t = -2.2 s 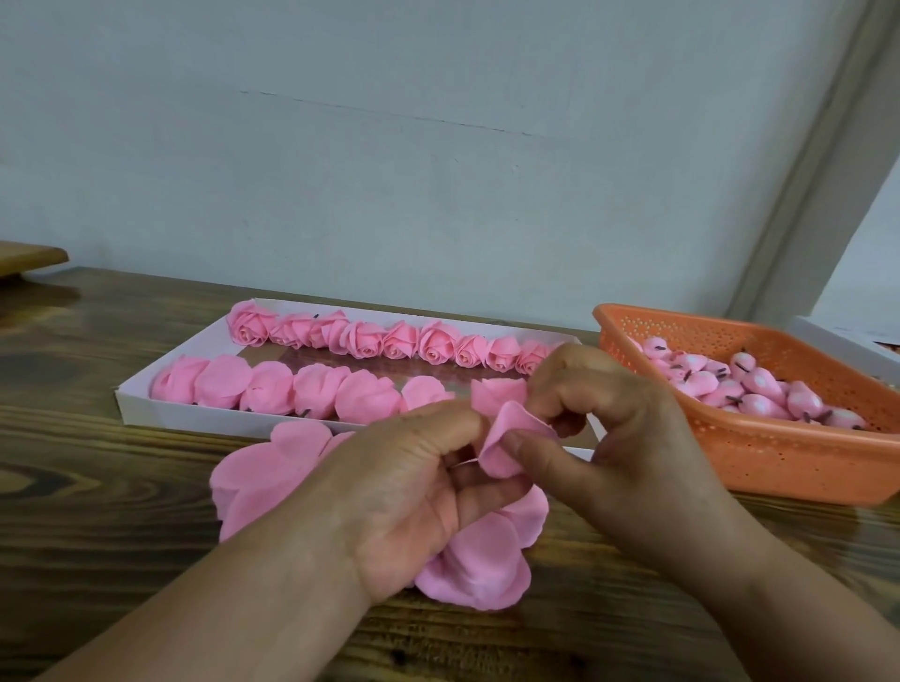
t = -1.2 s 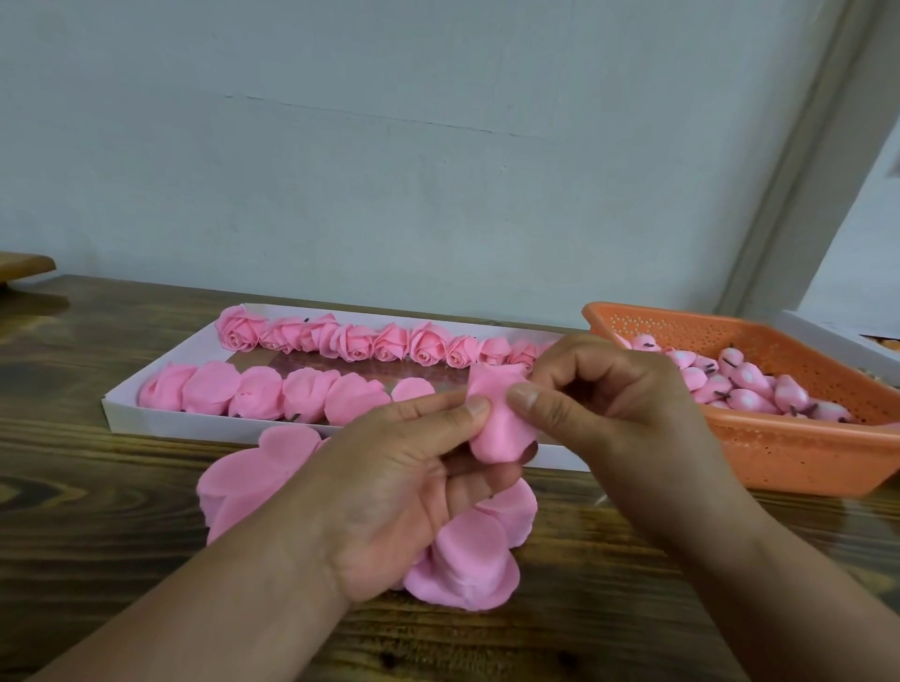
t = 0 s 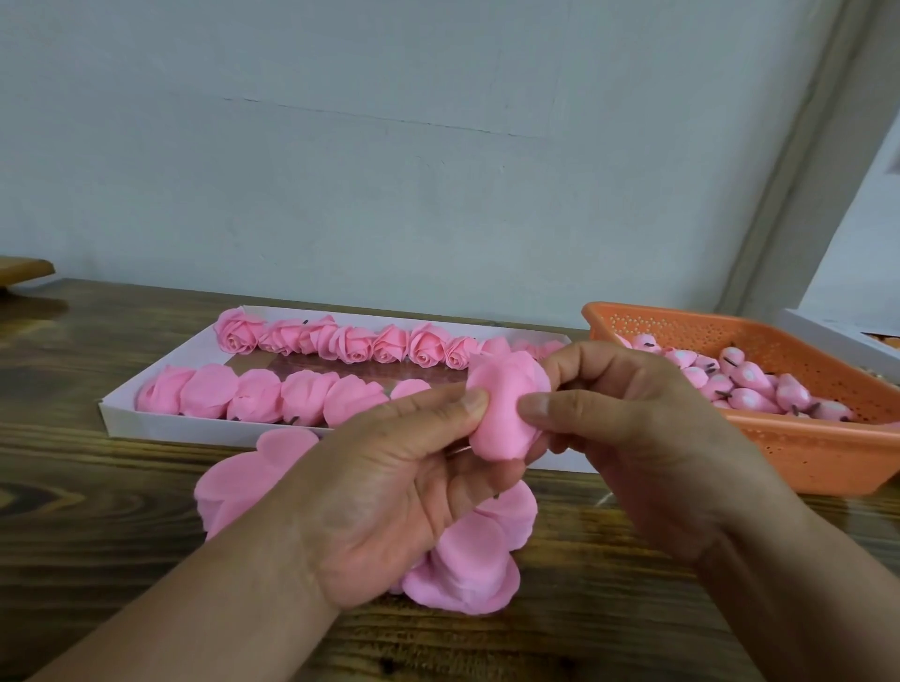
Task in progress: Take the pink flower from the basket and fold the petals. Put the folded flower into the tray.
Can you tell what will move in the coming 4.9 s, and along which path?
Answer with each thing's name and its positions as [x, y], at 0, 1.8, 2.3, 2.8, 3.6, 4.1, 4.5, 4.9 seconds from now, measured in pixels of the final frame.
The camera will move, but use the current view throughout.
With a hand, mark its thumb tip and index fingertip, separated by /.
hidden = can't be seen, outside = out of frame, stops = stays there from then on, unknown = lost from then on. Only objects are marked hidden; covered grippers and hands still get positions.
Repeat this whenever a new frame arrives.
folded pink foam rose: [505, 404] [522, 543] [417, 391] [472, 383] [521, 350] [466, 399] [452, 417] [457, 421]
left hand: [504, 378]/[545, 382] outside [450, 327]/[469, 391] [495, 333]/[536, 356] [524, 282]/[516, 367] [496, 376]/[463, 385] [473, 399]/[445, 409] [473, 407]/[448, 405]
right hand: [521, 422]/[523, 415] [512, 492]/[505, 478] [484, 405]/[491, 384] [457, 429]/[462, 421] [507, 377]/[517, 373] [646, 355]/[654, 336] [706, 309]/[706, 298] [776, 375]/[779, 378]

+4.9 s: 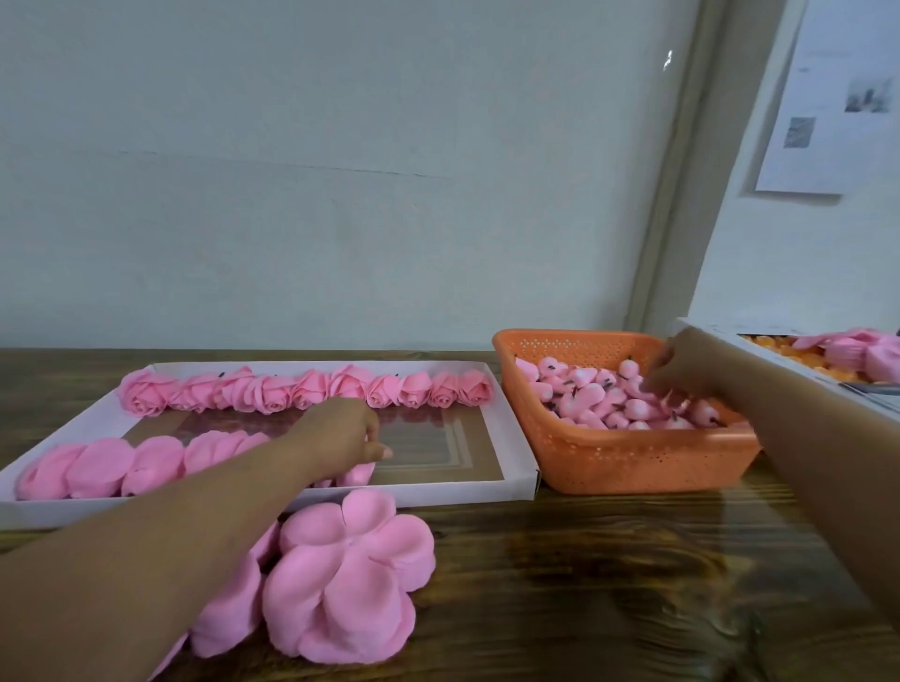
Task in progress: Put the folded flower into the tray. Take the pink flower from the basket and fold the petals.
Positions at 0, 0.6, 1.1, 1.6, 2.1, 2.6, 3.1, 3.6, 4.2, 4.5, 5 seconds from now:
folded pink foam rose: [359, 471] [351, 474] [309, 491] stops
pink flower bud with stem: hidden hidden [614, 367] [613, 367] [594, 343] [496, 418] [465, 457] [454, 429] [454, 463] [443, 464] [432, 459]
pink five-petal foam sheet: [350, 546] [350, 546] [350, 546] [355, 542] [348, 537] [369, 523] [346, 536] [372, 479] [388, 485] [390, 478] [400, 491]
left hand: [391, 446]/[363, 449] [388, 435]/[359, 449] [364, 489]/[358, 497] [352, 489]/[367, 501] [349, 475]/[345, 485] [370, 449]/[354, 460] [354, 475]/[351, 479] [355, 418]/[337, 427] [364, 417]/[340, 428] [383, 425]/[411, 433] [397, 473]/[422, 467]
right hand: [652, 388]/[655, 390] [634, 424]/[636, 394] [612, 374]/[621, 376] [609, 376]/[614, 374] [584, 346]/[597, 354] [476, 434]/[476, 423] [440, 466]/[437, 461] [437, 447]/[433, 427] [437, 480]/[434, 463] [428, 477]/[421, 464] [406, 465]/[435, 472]

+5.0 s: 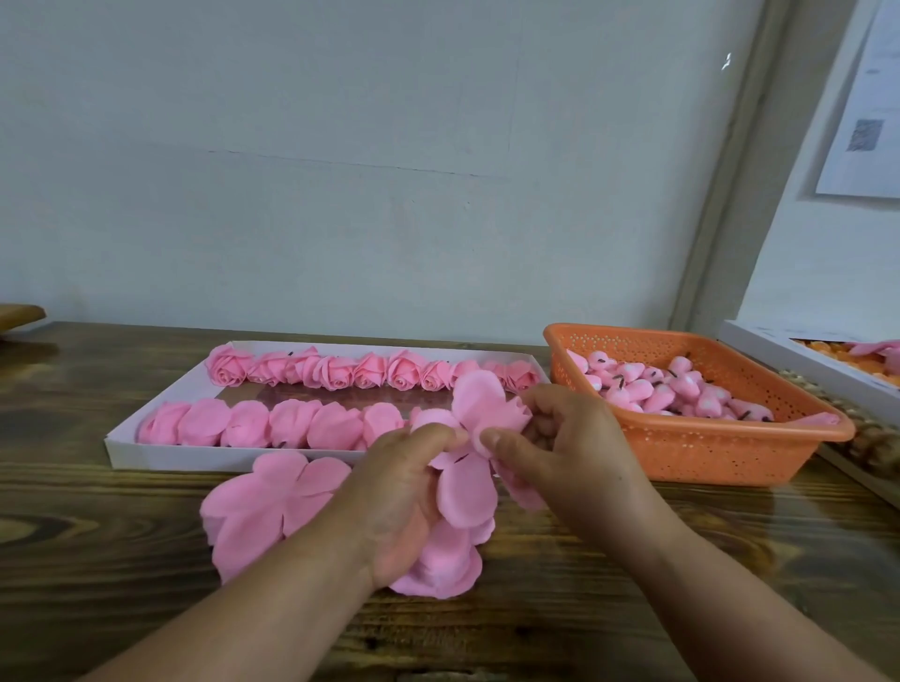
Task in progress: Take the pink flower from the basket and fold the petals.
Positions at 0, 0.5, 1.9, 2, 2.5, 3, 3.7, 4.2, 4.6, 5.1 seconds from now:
pink flower bud with stem: [503, 425] [484, 460] [490, 435] [491, 438] [491, 440] [485, 432] [487, 452] [478, 463] [485, 457] [489, 465]
pink five-petal foam sheet: [477, 449] [474, 477] [483, 465] [482, 467] [487, 471] [484, 463] [487, 487] [477, 486] [490, 488] [493, 497]
left hand: [471, 436]/[488, 436] [465, 442]/[479, 468] [480, 458]/[488, 448] [482, 458]/[490, 447] [491, 459]/[503, 451] [482, 453]/[491, 439] [496, 477]/[495, 461] [446, 449]/[463, 455] [462, 447]/[492, 472] [484, 469]/[507, 482]
right hand: [481, 428]/[505, 437] [467, 469]/[499, 474] [494, 438]/[498, 409] [490, 439]/[500, 419] [492, 454]/[493, 440] [504, 464]/[497, 449] [479, 447]/[470, 446] [484, 456]/[476, 450] [485, 448]/[481, 447] [484, 451]/[487, 442]

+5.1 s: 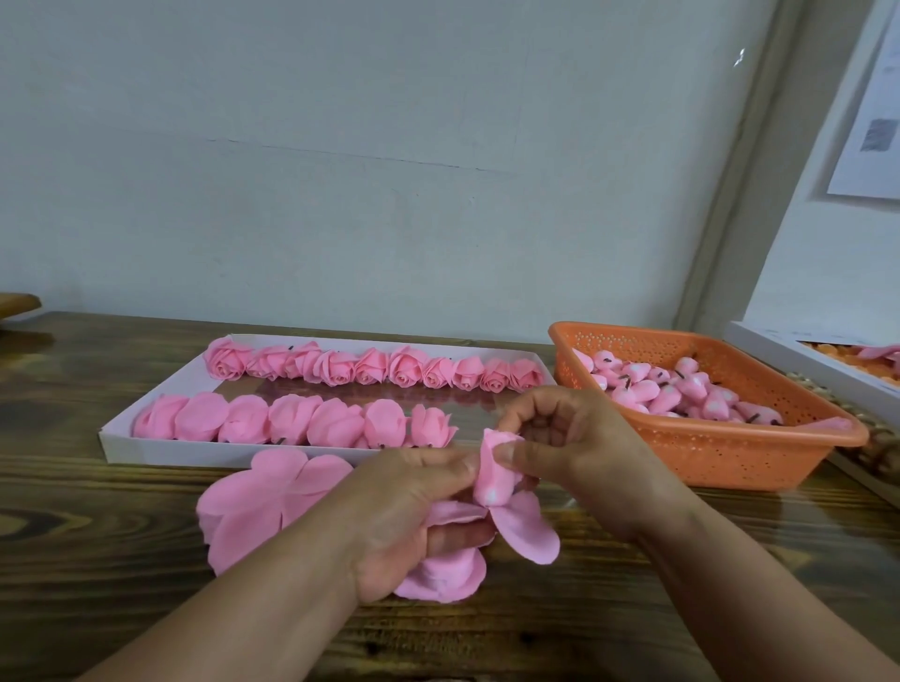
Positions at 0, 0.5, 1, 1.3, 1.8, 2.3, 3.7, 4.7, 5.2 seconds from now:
pink flower bud with stem: [496, 465] [492, 461] [510, 417] [496, 426] [483, 440] [478, 468] [468, 482] [477, 452] [472, 436]
pink five-petal foam sheet: [501, 499] [496, 492] [495, 433] [497, 451] [490, 471] [490, 498] [485, 506] [489, 483] [481, 458]
left hand: [491, 470]/[515, 483] [490, 463]/[506, 469] [449, 489]/[486, 441] [476, 457]/[490, 442] [471, 443]/[485, 428] [467, 451]/[473, 458] [465, 470]/[467, 466] [475, 455]/[500, 445] [470, 453]/[496, 446]
right hand: [491, 451]/[494, 442] [489, 444]/[489, 445] [518, 398]/[514, 398] [513, 405]/[508, 412] [491, 422]/[485, 423] [478, 454]/[473, 454] [469, 489]/[464, 488] [472, 440]/[472, 435] [513, 465]/[507, 418]

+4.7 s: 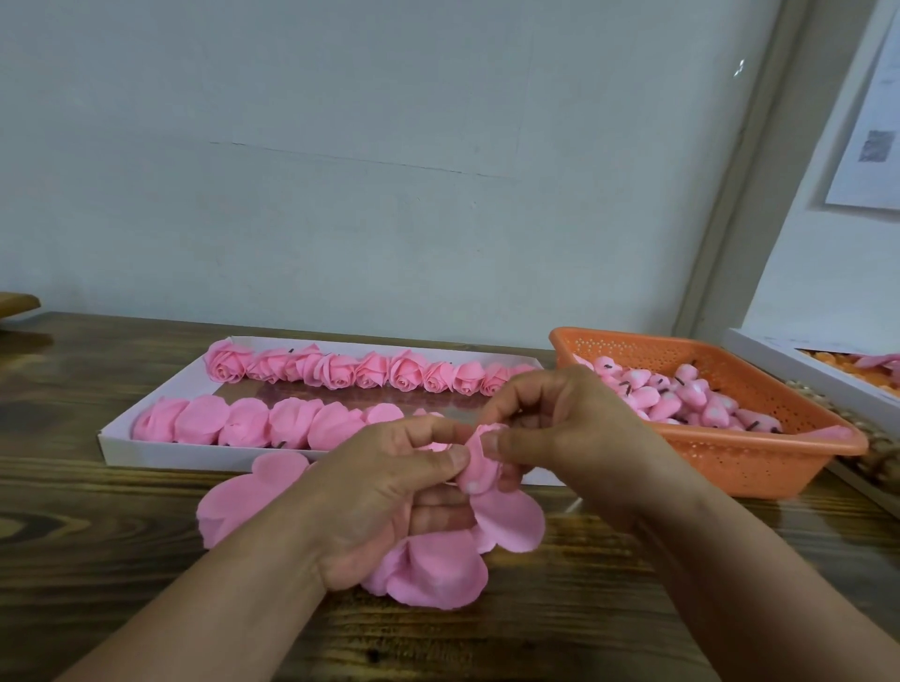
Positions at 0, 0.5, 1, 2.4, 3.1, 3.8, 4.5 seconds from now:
pink flower bud with stem: [481, 458] [476, 442] [479, 439] [493, 449] [523, 497] [510, 484] [498, 463]
pink five-petal foam sheet: [492, 489] [485, 465] [490, 466] [504, 470] [531, 513] [521, 497] [498, 492]
left hand: [479, 462]/[504, 451] [474, 459]/[500, 453] [482, 462]/[504, 455] [499, 472]/[528, 465] [516, 511]/[548, 482] [490, 469]/[498, 454] [491, 460]/[496, 432]
right hand: [475, 446]/[476, 442] [518, 473]/[512, 425] [477, 489]/[482, 474] [483, 451]/[513, 450] [491, 448]/[495, 460] [494, 440]/[488, 431] [499, 429]/[488, 429]

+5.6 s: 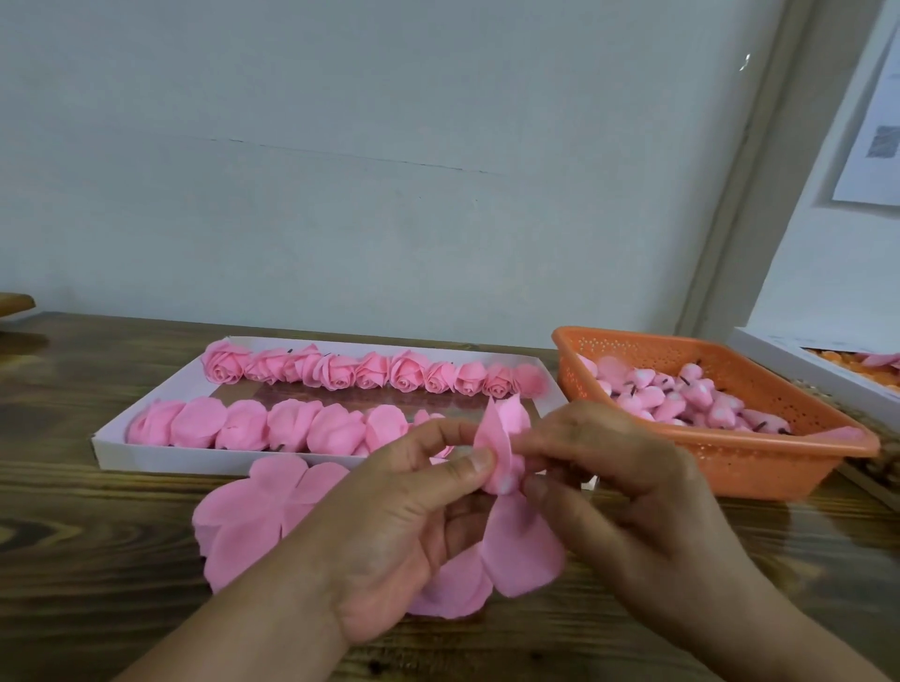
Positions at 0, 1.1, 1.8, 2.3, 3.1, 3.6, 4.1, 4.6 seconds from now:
pink flower bud with stem: [502, 443] [494, 440] [508, 453] [502, 443] [513, 445] [510, 459] [509, 466] [493, 456]
pink five-petal foam sheet: [510, 485] [494, 465] [511, 463] [515, 454] [515, 447] [511, 464] [509, 472] [492, 461]
left hand: [504, 468]/[520, 446] [504, 469]/[506, 450] [517, 485]/[516, 464] [510, 478]/[512, 439] [526, 500]/[537, 451] [531, 510]/[548, 449] [534, 519]/[540, 458] [520, 494]/[509, 453]
right hand: [527, 484]/[494, 465] [507, 496]/[503, 483] [515, 435]/[529, 451] [535, 487]/[543, 467] [533, 459]/[513, 431] [533, 460]/[525, 469] [518, 458]/[495, 455] [502, 469]/[510, 471]

